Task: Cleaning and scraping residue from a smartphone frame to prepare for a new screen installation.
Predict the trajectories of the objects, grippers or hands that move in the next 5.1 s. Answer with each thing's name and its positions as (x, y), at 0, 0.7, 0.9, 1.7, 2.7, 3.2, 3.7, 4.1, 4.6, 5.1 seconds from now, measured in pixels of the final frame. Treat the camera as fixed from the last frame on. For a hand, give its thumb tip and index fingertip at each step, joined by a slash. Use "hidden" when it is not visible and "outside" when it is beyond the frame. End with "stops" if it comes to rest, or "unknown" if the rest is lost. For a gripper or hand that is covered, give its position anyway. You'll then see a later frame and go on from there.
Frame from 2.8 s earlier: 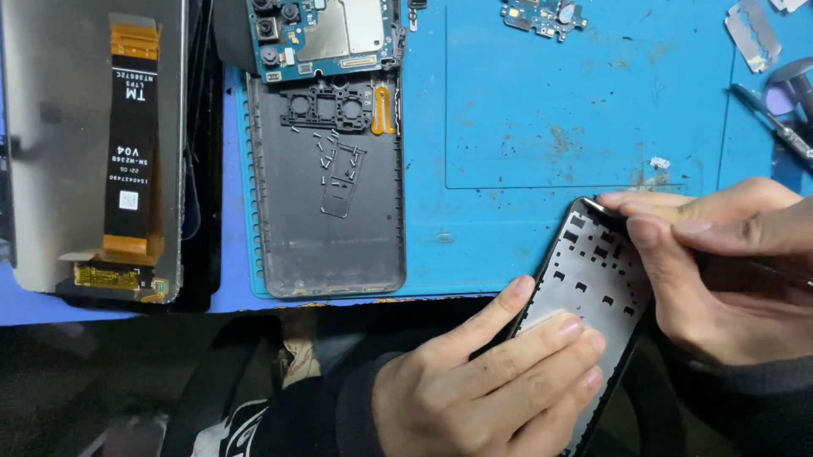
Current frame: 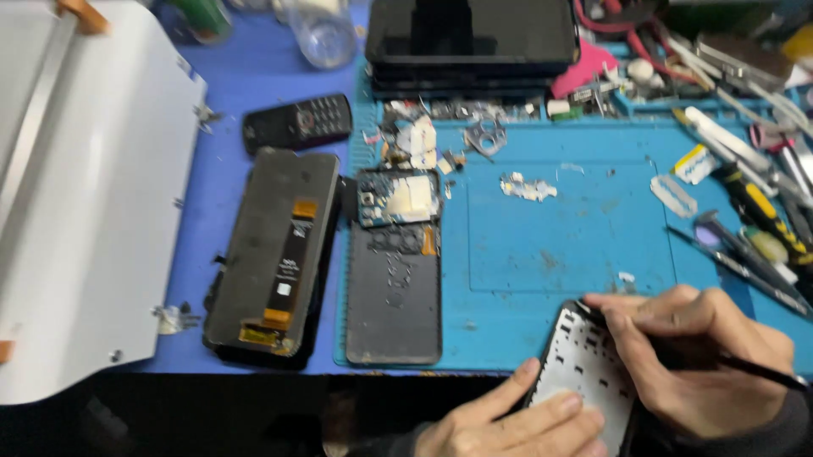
black and silver smartphone frame: (578, 396) (570, 380) (570, 378) (569, 378) (578, 400) (579, 383) (579, 371) stops
black tweezers: (692, 347) (663, 331) (658, 332) (664, 343) (669, 351) (669, 318) (679, 329) (693, 336) (699, 340) (703, 341)
left hand: outside/(581, 446) (567, 432)/(581, 413) (568, 432)/(582, 410) (569, 431)/(581, 410) (575, 451)/(592, 433) unknown
right hand: (617, 307)/(656, 329) (600, 297)/(638, 312) (599, 293)/(639, 305) (613, 305)/(631, 321) (599, 312)/(641, 331) (625, 280)/(652, 306) (630, 295)/(660, 321) (640, 292)/(673, 327) (647, 294)/(679, 329) (643, 294)/(676, 321)

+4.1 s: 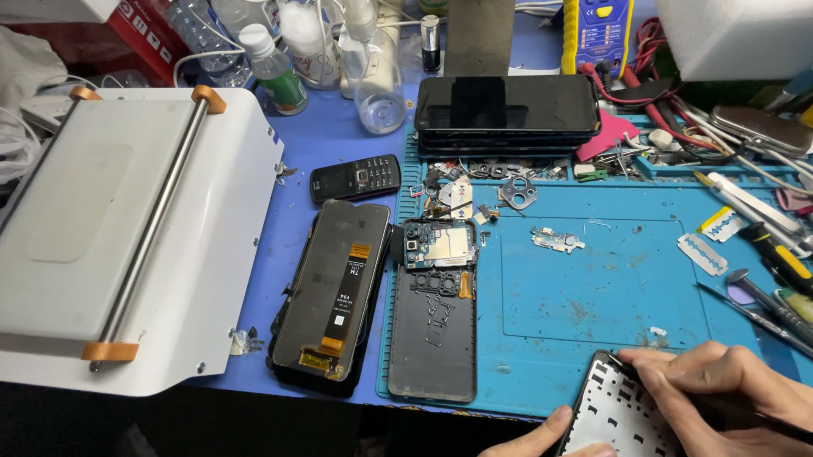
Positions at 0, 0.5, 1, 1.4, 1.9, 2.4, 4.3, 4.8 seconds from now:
black and silver smartphone frame: (607, 434) (608, 435) (610, 437) (603, 437) (604, 456) (593, 446) hidden hidden
black tweezers: (709, 400) (713, 404) (718, 404) (710, 395) (713, 407) (691, 401) (701, 358) (707, 368)
left hand: (563, 407)/(585, 382) (555, 418)/(582, 396) (569, 430)/(587, 405) (570, 431)/(592, 408) outside outside unknown
right hand: (653, 355)/(687, 390) (659, 356)/(691, 391) (655, 356)/(688, 384) (633, 361)/(665, 380) (632, 372)/(670, 388) (644, 367)/(667, 387) (629, 344)/(643, 344) (636, 341)/(656, 342)

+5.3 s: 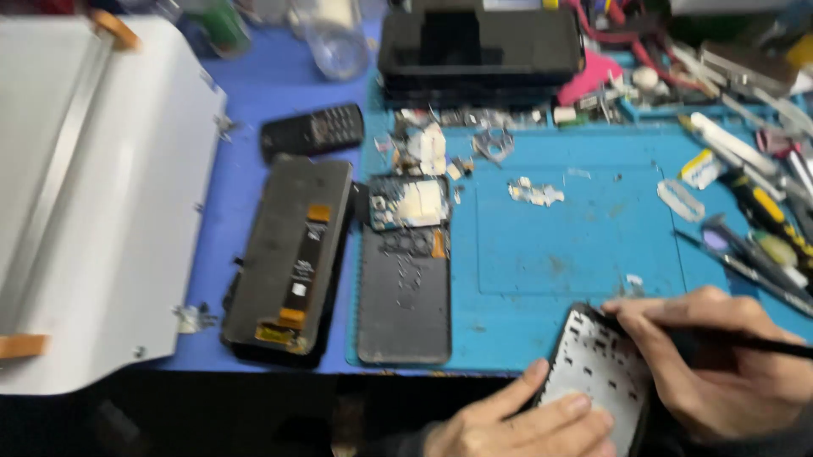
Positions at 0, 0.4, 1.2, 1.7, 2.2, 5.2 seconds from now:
black and silver smartphone frame: (587, 397) (571, 380) (568, 370) (570, 369) (571, 368) (452, 336)
black tweezers: (711, 335) (676, 326) (665, 305) (666, 301) (664, 295) (710, 271)
left hand: (569, 453)/(595, 443) (566, 439)/(577, 412) (571, 422)/(572, 402) (569, 423)/(572, 403) (570, 426)/(575, 401) (451, 384)/(330, 231)
right hand: (631, 310)/(665, 308) (611, 297)/(638, 301) (622, 292)/(640, 292) (621, 290)/(642, 297) (620, 277)/(639, 282) unknown

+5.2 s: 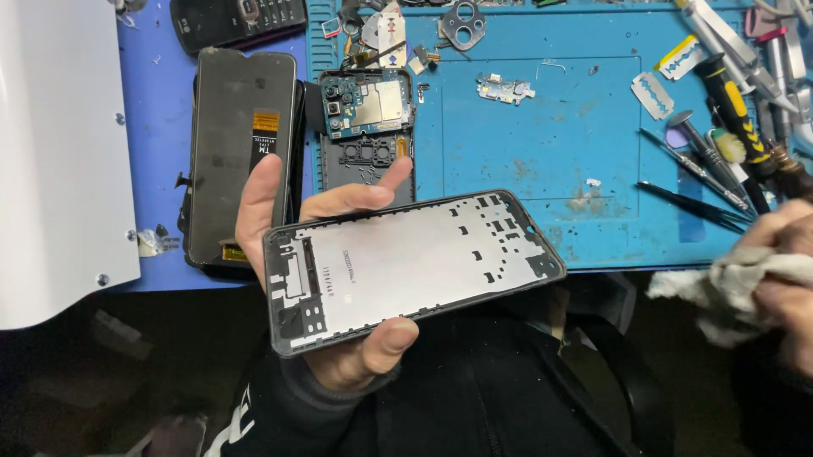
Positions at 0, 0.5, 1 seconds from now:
black and silver smartphone frame: (409, 269) (382, 261) (333, 261)
crumpled white cleaning cloth: hidden (710, 230) (484, 174)
left hand: (406, 319)/(269, 162) (388, 307)/(251, 173) (345, 316)/(158, 227)

